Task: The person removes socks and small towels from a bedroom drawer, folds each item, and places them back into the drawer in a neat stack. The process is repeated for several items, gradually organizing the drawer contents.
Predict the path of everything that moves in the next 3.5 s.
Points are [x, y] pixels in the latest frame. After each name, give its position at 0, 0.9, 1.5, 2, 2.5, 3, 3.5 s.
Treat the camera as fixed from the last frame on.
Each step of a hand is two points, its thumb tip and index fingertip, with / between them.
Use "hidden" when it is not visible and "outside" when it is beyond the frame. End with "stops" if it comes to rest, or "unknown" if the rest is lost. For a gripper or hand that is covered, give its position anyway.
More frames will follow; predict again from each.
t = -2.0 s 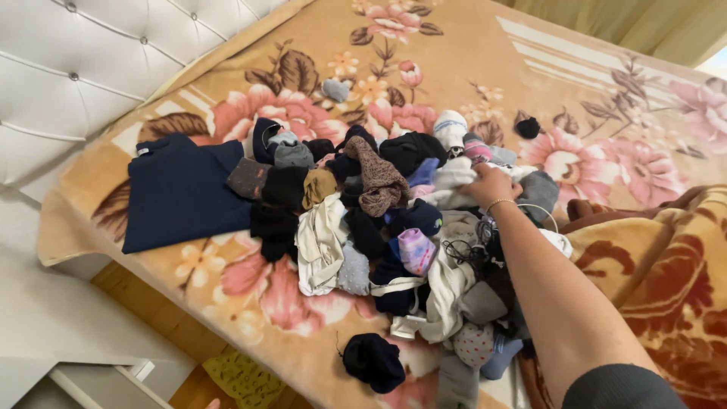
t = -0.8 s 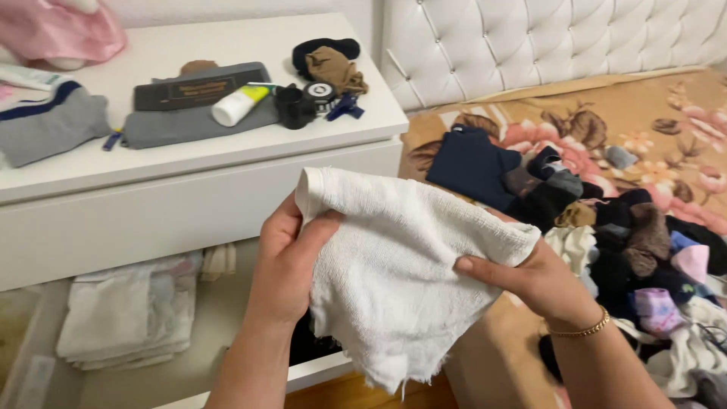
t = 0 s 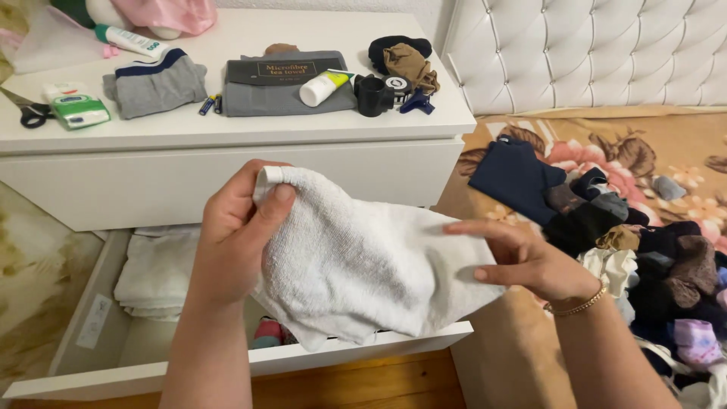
white terry towel: [369, 261] [421, 249] [397, 253] [378, 203] [368, 244] [363, 340] [358, 316]
left hand: [289, 189]/[295, 190] [338, 226]/[335, 202] [299, 197]/[284, 201] [412, 234]/[412, 213] [346, 254]/[333, 237] [337, 367]/[366, 354] [346, 315]/[334, 313]
right hand: [474, 276]/[452, 229] [528, 233]/[534, 184] [522, 218]/[522, 224] [405, 253]/[412, 229] [438, 238]/[442, 218] [433, 358]/[439, 348] [396, 318]/[405, 307]

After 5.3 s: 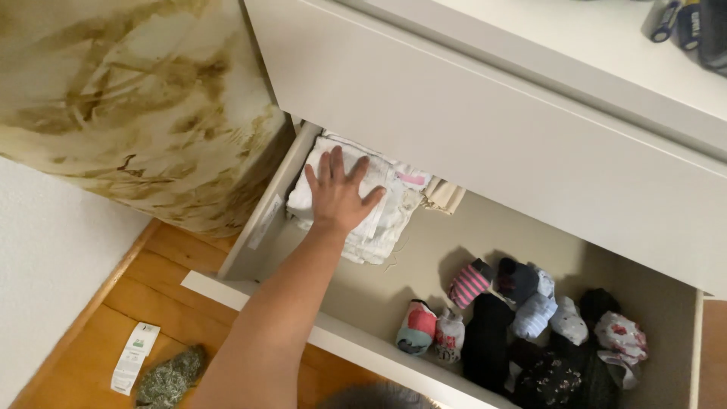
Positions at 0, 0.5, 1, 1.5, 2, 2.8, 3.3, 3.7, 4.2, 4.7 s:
white terry towel: [341, 193] [338, 193] [319, 182] stops
cream fluffy towel: hidden hidden hidden outside outside hidden hidden outside outside [382, 184]
left hand: [380, 189]/[364, 159] [379, 192]/[364, 164] [607, 335]/[602, 302] outside outside outside outside outside [556, 404]/[550, 384] [365, 174]/[364, 171]

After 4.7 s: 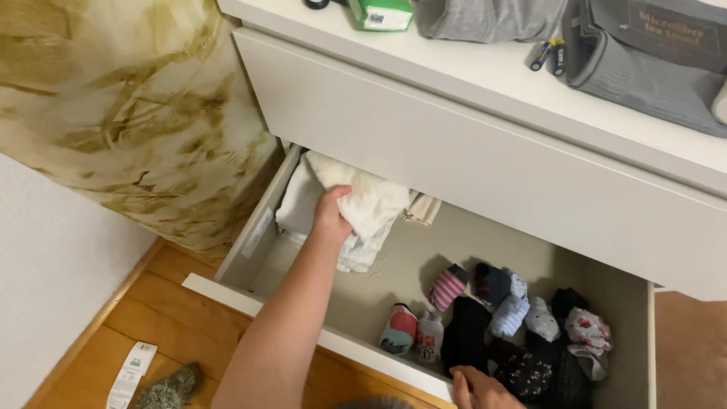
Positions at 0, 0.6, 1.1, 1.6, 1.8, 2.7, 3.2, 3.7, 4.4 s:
cream fluffy towel: [363, 195] [371, 181] [383, 183] hidden hidden hidden hidden hidden hidden
left hand: [351, 189]/[350, 187] [349, 162]/[358, 151] [366, 164]/[367, 165] [597, 364]/[589, 325] outside outside outside outside outside
right hand: [458, 373]/[452, 365] [458, 375]/[451, 380] [457, 378]/[455, 372] outside outside unknown

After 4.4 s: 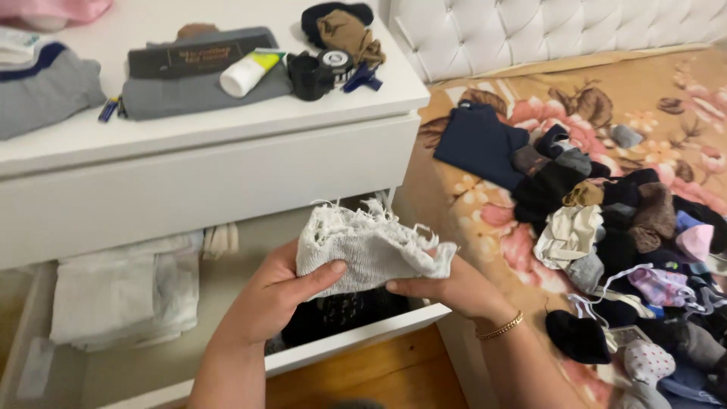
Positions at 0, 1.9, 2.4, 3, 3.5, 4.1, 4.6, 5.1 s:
frayed off-white towel: [369, 250] [65, 292] [74, 295] [84, 292] [130, 278] stops
pink and lilac rolled socks: [659, 286] [659, 286] [659, 286] [659, 286] [659, 286] [659, 286] [688, 288] [551, 278]
left hand: [342, 268]/[359, 249] [44, 290]/[30, 271] [135, 275]/[94, 260] [127, 268]/[102, 253] [266, 286]/[258, 257] [467, 278]/[459, 245] [485, 281]/[478, 253] [515, 307]/[493, 270]

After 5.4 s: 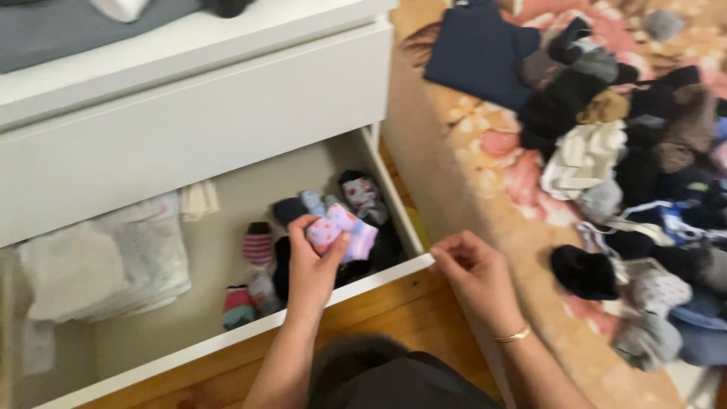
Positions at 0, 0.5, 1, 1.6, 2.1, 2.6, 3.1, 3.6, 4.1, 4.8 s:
pink and lilac rolled socks: [342, 233] [272, 276] [270, 260] [267, 264] stops
white underwear: [584, 159] [584, 159] [597, 140] [679, 197] [554, 158] [457, 179] [458, 152] [350, 261] [365, 216] [354, 299]
left hand: [349, 235]/[319, 220] [270, 278]/[267, 262] [242, 250]/[239, 226] [711, 219]/[657, 104] [528, 200]/[502, 145] [378, 149]/[357, 114] [386, 217]/[372, 224] [412, 215]/[428, 213] [235, 181]/[223, 206] [293, 337]/[303, 329]
right hand: [432, 253]/[435, 249] [456, 231]/[456, 230] [589, 152]/[594, 161] outside [589, 119]/[601, 121] [560, 95]/[502, 64] [569, 98]/[556, 14] [427, 183]/[389, 187] [533, 139]/[514, 180] [417, 315]/[413, 310]

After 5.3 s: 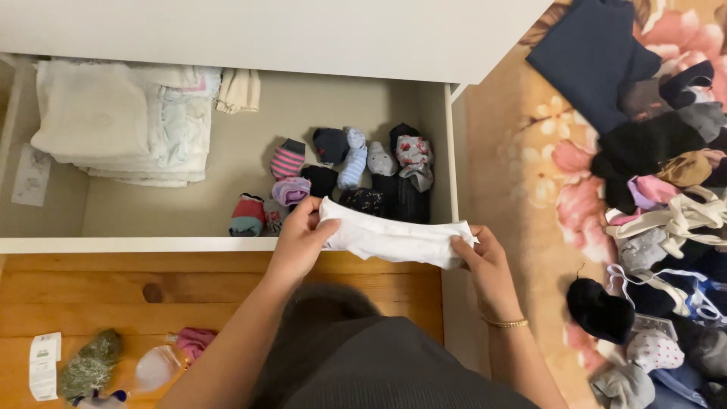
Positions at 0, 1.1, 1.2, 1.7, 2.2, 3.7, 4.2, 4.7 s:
white underwear: [395, 239] [408, 243] [406, 244] [410, 232] [328, 213] hidden hidden outside
left hand: [339, 222]/[336, 211] [400, 233]/[381, 227] [403, 240]/[386, 226] [400, 233]/[398, 205] [336, 202]/[318, 174] [129, 32]/[148, 28] outside outside
right hand: [455, 238]/[454, 234] [450, 236]/[450, 223] [437, 238]/[435, 227] [425, 236]/[441, 215] [358, 215]/[365, 198] unknown

